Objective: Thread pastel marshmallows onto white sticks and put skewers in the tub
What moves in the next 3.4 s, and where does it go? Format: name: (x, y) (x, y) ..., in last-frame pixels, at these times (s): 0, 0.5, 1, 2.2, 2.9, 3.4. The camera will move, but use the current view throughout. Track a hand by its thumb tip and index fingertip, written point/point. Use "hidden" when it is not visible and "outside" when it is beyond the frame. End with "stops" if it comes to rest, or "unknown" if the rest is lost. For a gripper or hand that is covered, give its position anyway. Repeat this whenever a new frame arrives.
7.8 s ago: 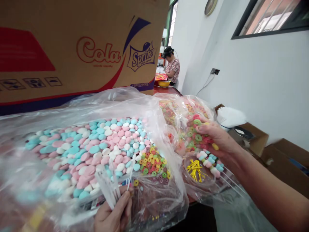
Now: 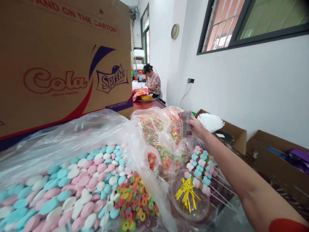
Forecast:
stack of printed candy wrappers: (186, 124) (171, 147) (175, 154) (175, 160) stops
right hand: (186, 122)/(183, 120) (178, 150)/(173, 141) (181, 161)/(174, 147) (101, 217)/(95, 215) (111, 202)/(107, 203) (100, 210)/(92, 213)

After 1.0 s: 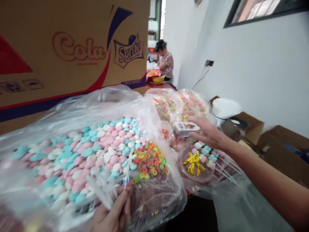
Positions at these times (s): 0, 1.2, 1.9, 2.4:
bunch of white sticks: (105, 192) (82, 212) (91, 204) (88, 209)
left hand: (131, 191)/(128, 198) (101, 209)/(108, 205) (107, 205)/(113, 204) (105, 206)/(113, 204)
right hand: (191, 135)/(186, 123) (123, 166)/(119, 164) (131, 157)/(128, 157) (122, 160)/(117, 161)

